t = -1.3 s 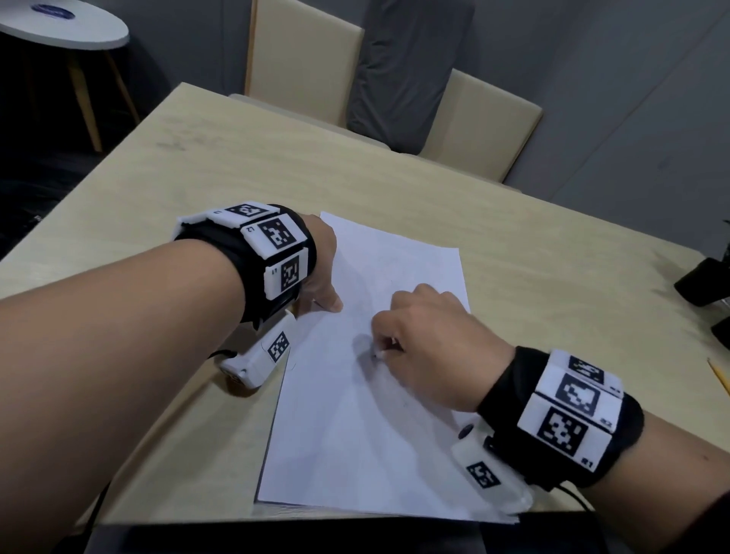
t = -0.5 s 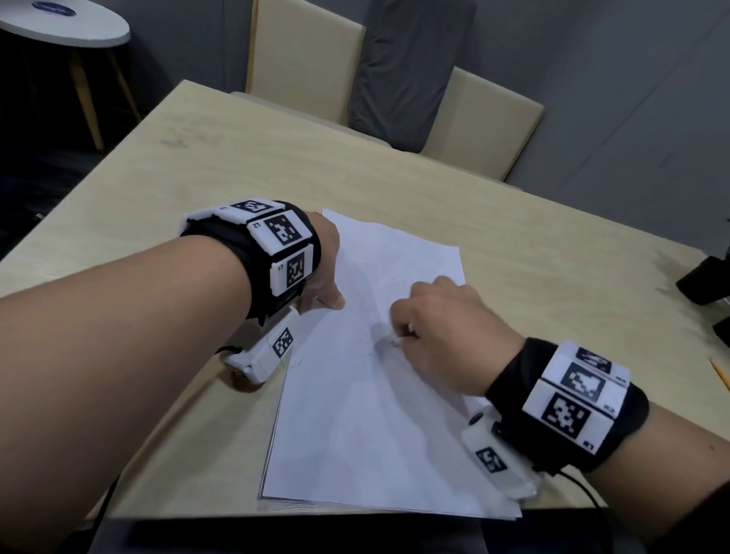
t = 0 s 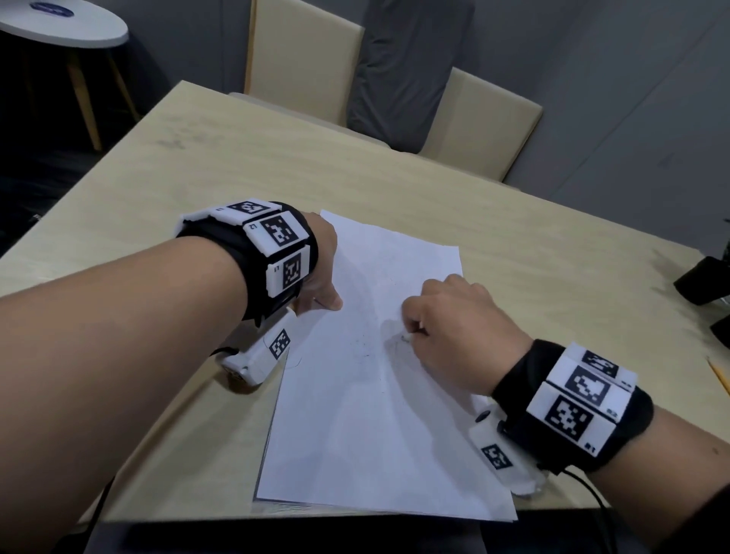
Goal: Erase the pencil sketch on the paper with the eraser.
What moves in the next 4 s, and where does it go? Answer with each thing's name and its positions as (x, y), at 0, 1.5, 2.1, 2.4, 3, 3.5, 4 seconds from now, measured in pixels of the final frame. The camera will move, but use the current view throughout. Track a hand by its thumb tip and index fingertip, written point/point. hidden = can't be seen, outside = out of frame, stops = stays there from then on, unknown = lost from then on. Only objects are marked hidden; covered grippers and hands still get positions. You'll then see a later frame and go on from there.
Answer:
small white eraser with gray sleeve: (407, 338) (394, 353) (407, 339) (413, 335) (408, 314) (407, 306) (398, 299)
right hand: (412, 325)/(411, 333) (405, 339)/(403, 345) (415, 328)/(416, 333) (422, 325)/(422, 332) (417, 304)/(386, 312) (411, 303)/(393, 310) (408, 291)/(412, 302)

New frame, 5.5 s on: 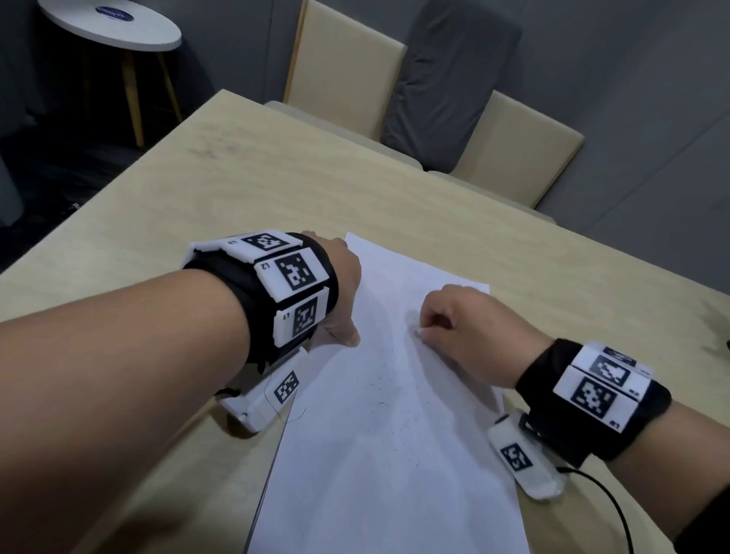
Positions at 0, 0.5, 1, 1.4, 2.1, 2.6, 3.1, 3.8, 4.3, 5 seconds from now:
small white eraser with gray sleeve: (419, 331) (420, 318) (449, 288) (413, 315) (421, 292) (438, 305) (439, 329) (436, 331) (440, 367) (434, 352)
left hand: (367, 334)/(333, 295) (367, 336)/(333, 295) (366, 337)/(334, 300) (367, 331)/(357, 279) (363, 335)/(352, 282) (362, 336)/(350, 286) (366, 335)/(354, 281) stops
right hand: (424, 326)/(431, 333) (426, 314)/(433, 324) (455, 280)/(466, 290) (429, 307)/(433, 316) (433, 287)/(435, 298) (447, 300)/(452, 313) (449, 326)/(450, 335) (445, 322)/(449, 333) (445, 365)/(450, 369) (447, 350)/(452, 358)

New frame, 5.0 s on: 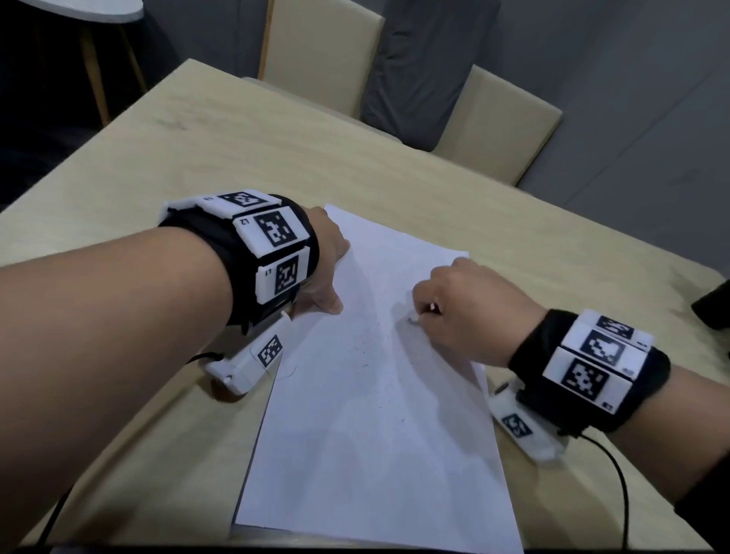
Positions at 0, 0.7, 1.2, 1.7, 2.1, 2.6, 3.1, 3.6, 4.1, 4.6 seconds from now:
small white eraser with gray sleeve: (415, 318) (381, 313) (380, 311) (386, 327) (429, 288) (427, 308) hidden hidden hidden hidden
left hand: (347, 302)/(336, 250) (345, 304)/(334, 252) (347, 303)/(336, 248) (346, 304)/(338, 247) (346, 305)/(337, 251) (352, 281)/(347, 216) (356, 284)/(345, 224) (332, 265)/(319, 261) (315, 255)/(301, 258) (308, 253)/(301, 258)
right hand: (427, 314)/(433, 322) (391, 305)/(405, 313) (393, 303)/(401, 309) (399, 316)/(399, 326) (444, 282)/(405, 279) (437, 286)/(424, 297) (381, 311)/(419, 327) (435, 321)/(429, 332) stops

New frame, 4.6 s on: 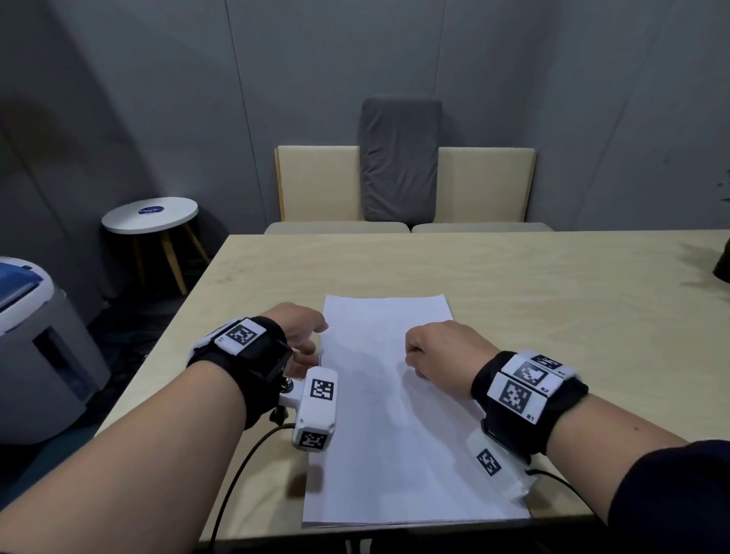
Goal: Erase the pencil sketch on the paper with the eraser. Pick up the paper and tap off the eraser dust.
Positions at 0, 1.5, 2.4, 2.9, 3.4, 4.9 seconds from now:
white paper sheets: (395, 397) (390, 395) (375, 364) (369, 347) (363, 327) (355, 229)
small white eraser with gray sleeve: hidden (419, 369) (490, 369) stops
left hand: (317, 333)/(313, 337) (320, 362)/(312, 354) (301, 342)/(302, 336) (296, 324)/(285, 323) (287, 319)/(283, 315) (287, 268)/(288, 282)
right hand: (415, 352)/(417, 363) (432, 358)/(431, 363) (459, 324)/(464, 341) (440, 326)/(443, 326) (431, 307)/(424, 306) (419, 275)/(416, 281)

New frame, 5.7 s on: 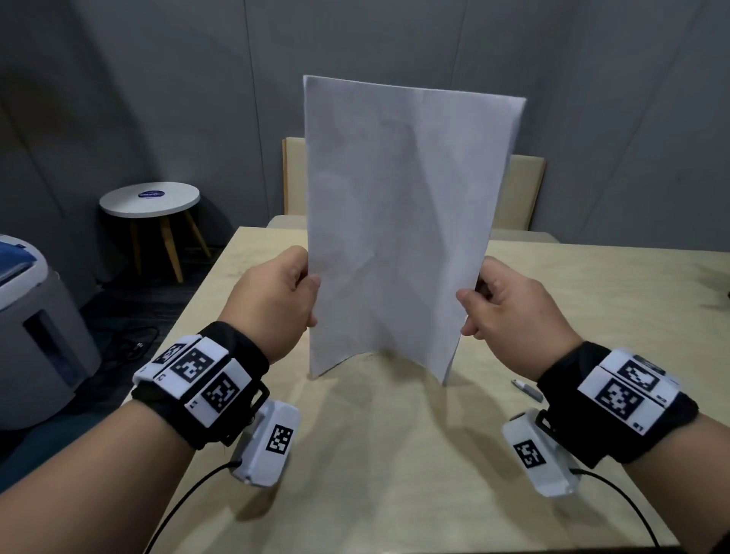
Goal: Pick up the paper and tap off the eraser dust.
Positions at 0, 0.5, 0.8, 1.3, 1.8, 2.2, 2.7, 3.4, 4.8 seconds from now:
white paper sheets: (399, 234) (396, 224) (401, 233) (396, 235) (395, 235) (385, 242) (367, 229) (374, 254) (381, 197)
left hand: (309, 272)/(312, 286) (304, 270)/(304, 284) (311, 274)/(313, 286) (314, 248)/(332, 252) (318, 247)/(334, 250) (318, 243)/(333, 246) (309, 237)/(326, 235) (305, 240)/(324, 236) (319, 204)/(336, 195)
right hand: (466, 287)/(455, 287) (466, 281)/(456, 284) (469, 286)/(450, 280) (483, 245)/(492, 265) (375, 269)/(375, 277) (383, 200)/(382, 204) (383, 197)/(385, 200) (384, 274)/(386, 281) (404, 195)/(385, 219)

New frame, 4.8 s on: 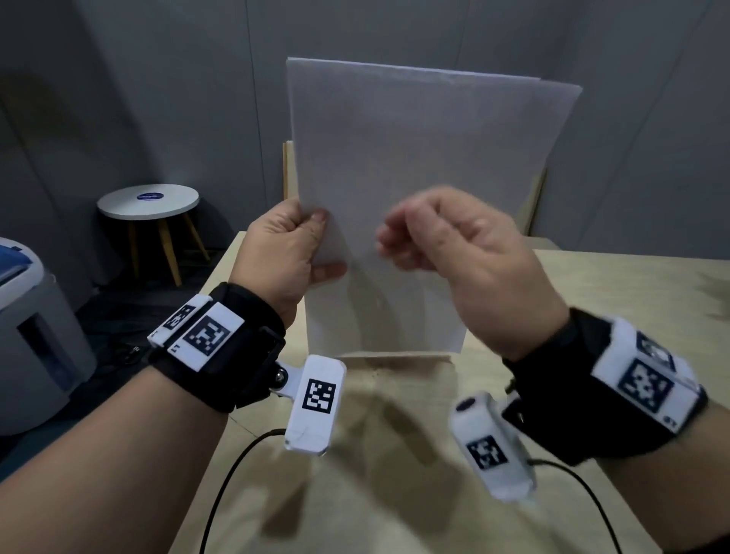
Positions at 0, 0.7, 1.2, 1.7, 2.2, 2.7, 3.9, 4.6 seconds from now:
white paper sheets: (388, 206) (396, 210) (403, 195) (402, 204) (403, 215) (397, 212) (367, 186) (367, 200)
left hand: (324, 212)/(341, 204) (320, 205)/(337, 193) (320, 191)/(337, 182) (320, 196)/(337, 191) (320, 199)/(339, 191) (311, 193)/(329, 181) (294, 167)/(312, 159) (315, 175)/(332, 171)
right hand: (414, 207)/(394, 230) (371, 311)/(379, 327) (369, 344)/(377, 351) (362, 344)/(365, 351) (351, 320)/(355, 331) (416, 242)/(421, 250) (406, 415)/(387, 364) (406, 229)/(390, 152)

